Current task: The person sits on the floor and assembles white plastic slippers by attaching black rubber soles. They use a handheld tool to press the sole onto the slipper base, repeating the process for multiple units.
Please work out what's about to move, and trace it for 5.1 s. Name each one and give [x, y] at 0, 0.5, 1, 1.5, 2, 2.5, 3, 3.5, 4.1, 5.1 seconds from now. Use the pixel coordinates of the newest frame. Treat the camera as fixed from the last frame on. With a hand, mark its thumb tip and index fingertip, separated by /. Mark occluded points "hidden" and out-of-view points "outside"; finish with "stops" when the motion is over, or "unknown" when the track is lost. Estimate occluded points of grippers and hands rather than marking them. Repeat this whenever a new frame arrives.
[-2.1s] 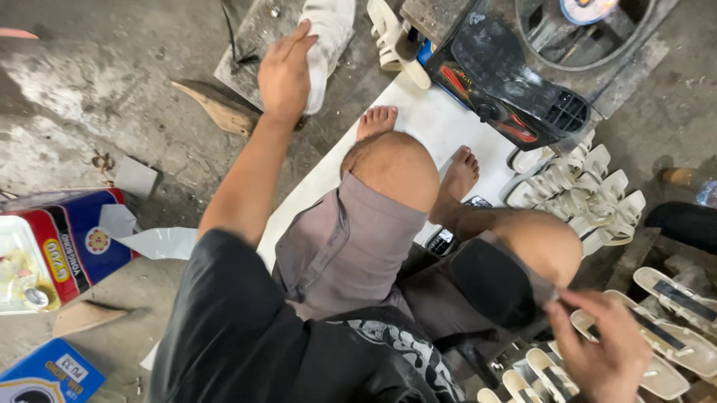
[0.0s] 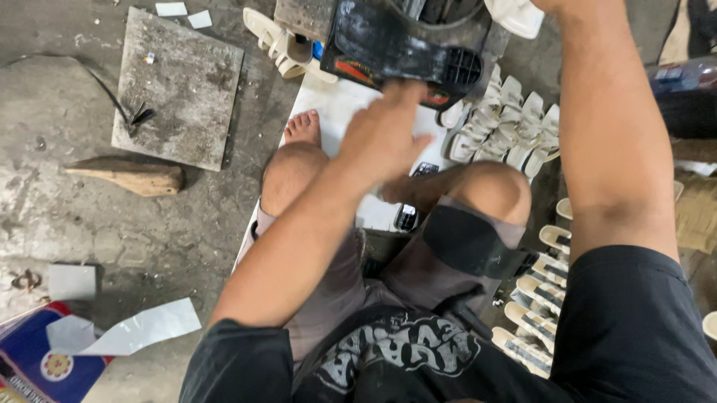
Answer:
white strappy sandal: hidden [390, 225] [384, 240] [395, 288] [407, 298] [401, 289] [404, 288] [400, 277] [409, 252] [428, 266]
black rubber sole: [468, 241] [468, 241] [468, 241] [526, 268] [458, 322] [422, 325] [427, 328] [422, 322] [424, 283] [437, 295]
left hand: [425, 134]/[411, 88] [378, 201]/[368, 161] [356, 199]/[349, 167] [379, 259]/[378, 224] [379, 280]/[393, 247] [385, 300]/[408, 263] [400, 308]/[411, 263] [407, 308]/[407, 265] [353, 273]/[341, 233] [420, 312]/[406, 281]

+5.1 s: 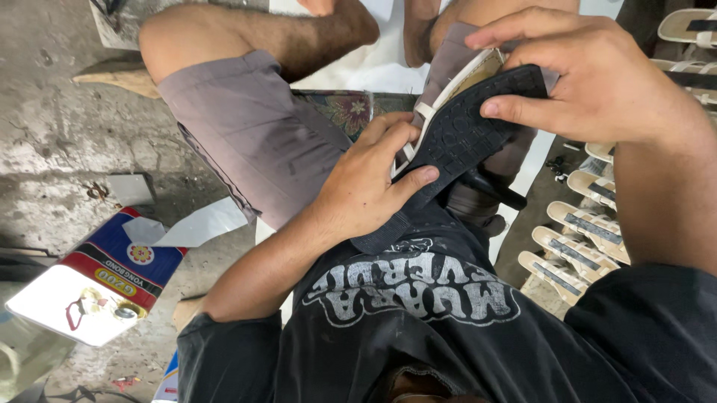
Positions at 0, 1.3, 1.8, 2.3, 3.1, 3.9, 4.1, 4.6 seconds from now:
white strappy sandal: [443, 106] [418, 123] [384, 111] [376, 151] [398, 129] [412, 119] [453, 119] [566, 131]
black rubber sole: [454, 146] [424, 155] [386, 132] [378, 127] [404, 116] [432, 104] [470, 93] [593, 121]
left hand: [433, 172]/[416, 135] [402, 125]/[393, 106] [360, 75]/[353, 76] [281, 106]/[271, 88] [439, 130]/[428, 120] [449, 126]/[442, 78] [475, 128]/[481, 83] [550, 239]/[574, 182]
right hand: [494, 111]/[511, 77] [466, 123]/[477, 110] [428, 134]/[436, 120] [448, 158]/[465, 113] [469, 132]/[471, 98] [499, 119]/[495, 93] [550, 112]/[540, 74] [564, 233]/[596, 183]

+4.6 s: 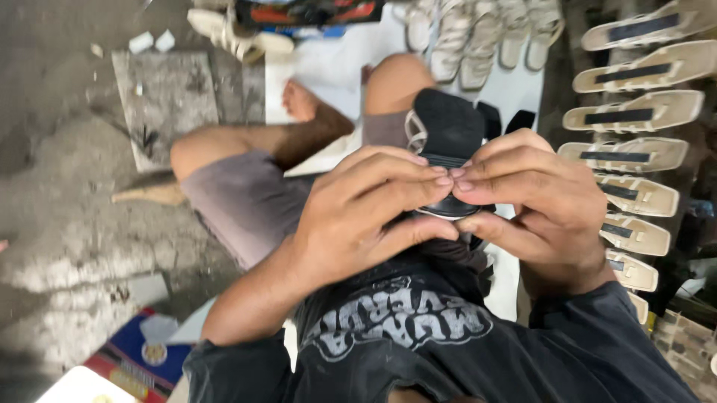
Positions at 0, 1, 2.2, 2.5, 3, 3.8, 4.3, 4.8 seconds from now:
white strappy sandal: [435, 157] [386, 195] [398, 166] [367, 133] [347, 152] [348, 192] [342, 186] [363, 185]
black rubber sole: [448, 148] [386, 172] [382, 148] hidden hidden hidden [358, 183] [375, 183]
black-handled hammer: [434, 206] [434, 206] [434, 206] [434, 206] [434, 206] [434, 206] [442, 204] [450, 201]
left hand: [451, 235]/[443, 187] [391, 222]/[356, 186] [360, 179]/[354, 163] [362, 198]/[361, 163] [329, 170]/[332, 160] [323, 160]/[334, 144] [359, 193]/[309, 121] [375, 233]/[360, 149]
right hand: [459, 228]/[467, 188] [385, 202]/[390, 187] [423, 135]/[428, 118] [416, 197]/[400, 144] [375, 202]/[370, 182] [382, 226]/[378, 221] [395, 240]/[381, 204] [427, 223]/[420, 196]

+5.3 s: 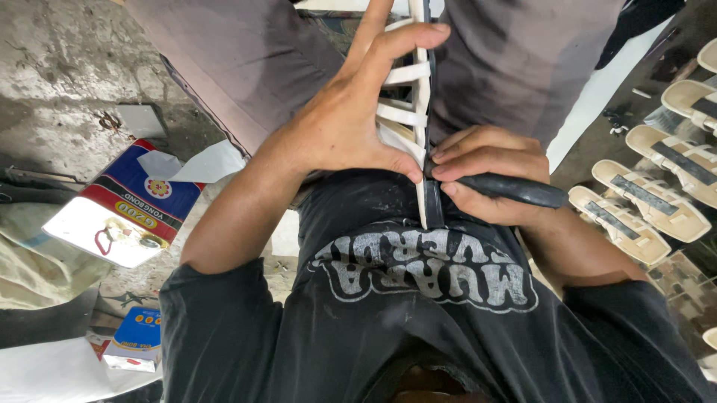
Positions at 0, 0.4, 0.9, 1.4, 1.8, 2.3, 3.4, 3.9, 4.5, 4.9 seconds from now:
white strappy sandal: [412, 101] [411, 104] [405, 108] [430, 112] [419, 104] [422, 101] [405, 118] [412, 135] [428, 97] [416, 104]
black rubber sole: [431, 103] [433, 113] [425, 111] [451, 120] [441, 110] [443, 108] [427, 116] [439, 136] [459, 91] [441, 100]
black-handled hammer: [499, 186] [514, 170] [517, 164] [515, 137] [531, 145] [531, 125] [553, 141] [584, 152] [714, 165] [624, 172]
left hand: [416, 178]/[427, 43] [399, 166]/[422, 86] [407, 188]/[425, 81] [418, 189]/[451, 93] [408, 180]/[442, 86] [416, 140]/[440, 95] [412, 147]/[415, 26] [429, 154]/[426, 2] [438, 137]/outside [439, 118]/[446, 3]
right hand: [442, 184]/[443, 169] [454, 188]/[449, 172] [459, 192]/[446, 180] [465, 200]/[446, 191] [465, 189]/[452, 179] [457, 168]/[446, 155] [457, 151]/[456, 130] [467, 157]/[465, 135] [505, 142]/[504, 116] [480, 135]/[480, 109]

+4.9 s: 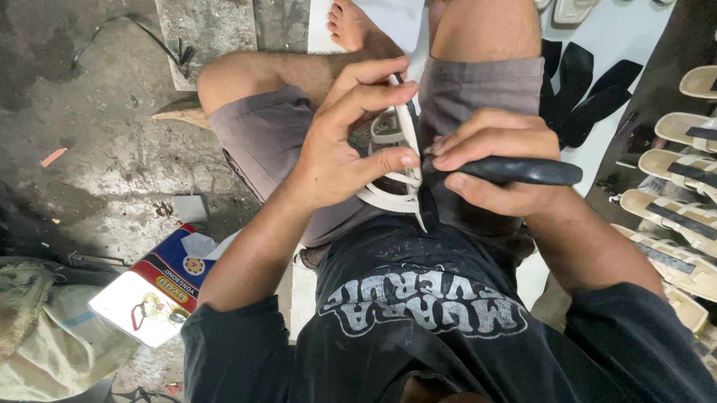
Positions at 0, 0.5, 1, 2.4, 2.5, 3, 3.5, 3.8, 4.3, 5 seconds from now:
white strappy sandal: [401, 154] [411, 174] [400, 169] [403, 183] [404, 181] [405, 151] [416, 159] [419, 157] [434, 169] [444, 165]
black rubber sole: [418, 151] [431, 168] [427, 164] [414, 181] [415, 180] [420, 149] [428, 159] [430, 158] [448, 171] [460, 167]
black-handled hammer: [504, 170] [528, 177] [534, 200] [491, 211] [497, 211] [493, 232] [507, 218] [511, 213] [515, 224] [529, 204]
left hand: [418, 164]/[412, 93] [425, 165]/[429, 151] [423, 195]/[432, 92] [427, 233]/[451, 197] [432, 231]/[451, 193] [420, 174]/[374, 97] [426, 224]/[415, 106] [437, 229]/[428, 111] [448, 236]/[455, 134] [448, 219]/[461, 132]
right hand: [451, 174]/[447, 156] [466, 186]/[464, 166] [464, 200]/[462, 180] [454, 232]/[447, 220] [455, 231]/[447, 216] [436, 214]/[452, 186] [468, 227]/[464, 212] [461, 230]/[457, 218] [465, 243]/[461, 230] [474, 224]/[472, 213]

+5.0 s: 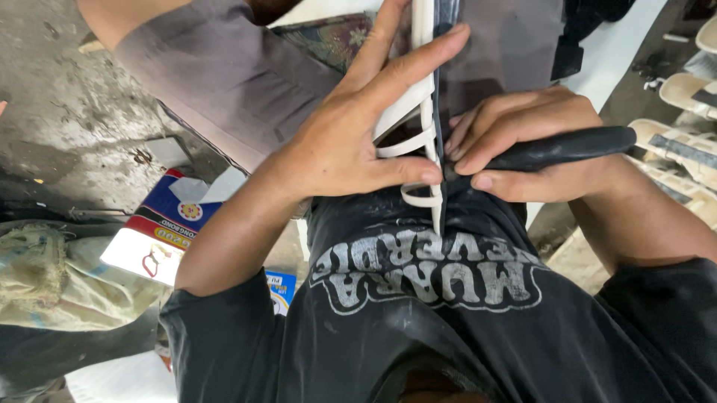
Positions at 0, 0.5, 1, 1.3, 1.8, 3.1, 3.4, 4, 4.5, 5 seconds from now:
white strappy sandal: [420, 112] [413, 118] [411, 121] [414, 121] [396, 120] [398, 149] [402, 158] [417, 165] [415, 163] [494, 92]
black rubber sole: [443, 112] [433, 114] [432, 114] [434, 118] [418, 120] [423, 131] [425, 141] [438, 149] [447, 152] hidden
black-handled hammer: [540, 152] [522, 129] [529, 119] [530, 126] [515, 108] [549, 187] [561, 162] [573, 158] [593, 164] hidden
left hand: [433, 182]/[440, 59] [426, 178]/[437, 69] [414, 163]/[431, 74] [422, 161]/[434, 79] [399, 147]/[407, 52] [409, 186]/[369, 29] [407, 171]/[363, 35] [414, 171]/[386, 58] [419, 178]/[399, 55] [448, 172]/[515, 90]
right hand: [467, 184]/[463, 170] [462, 170]/[450, 157] [469, 153]/[458, 141] [459, 158]/[450, 144] [453, 143]/[445, 125] [460, 208]/[456, 189] [467, 197]/[458, 181] [479, 183]/[473, 164] [498, 197]/[478, 173] [516, 182]/[526, 108]

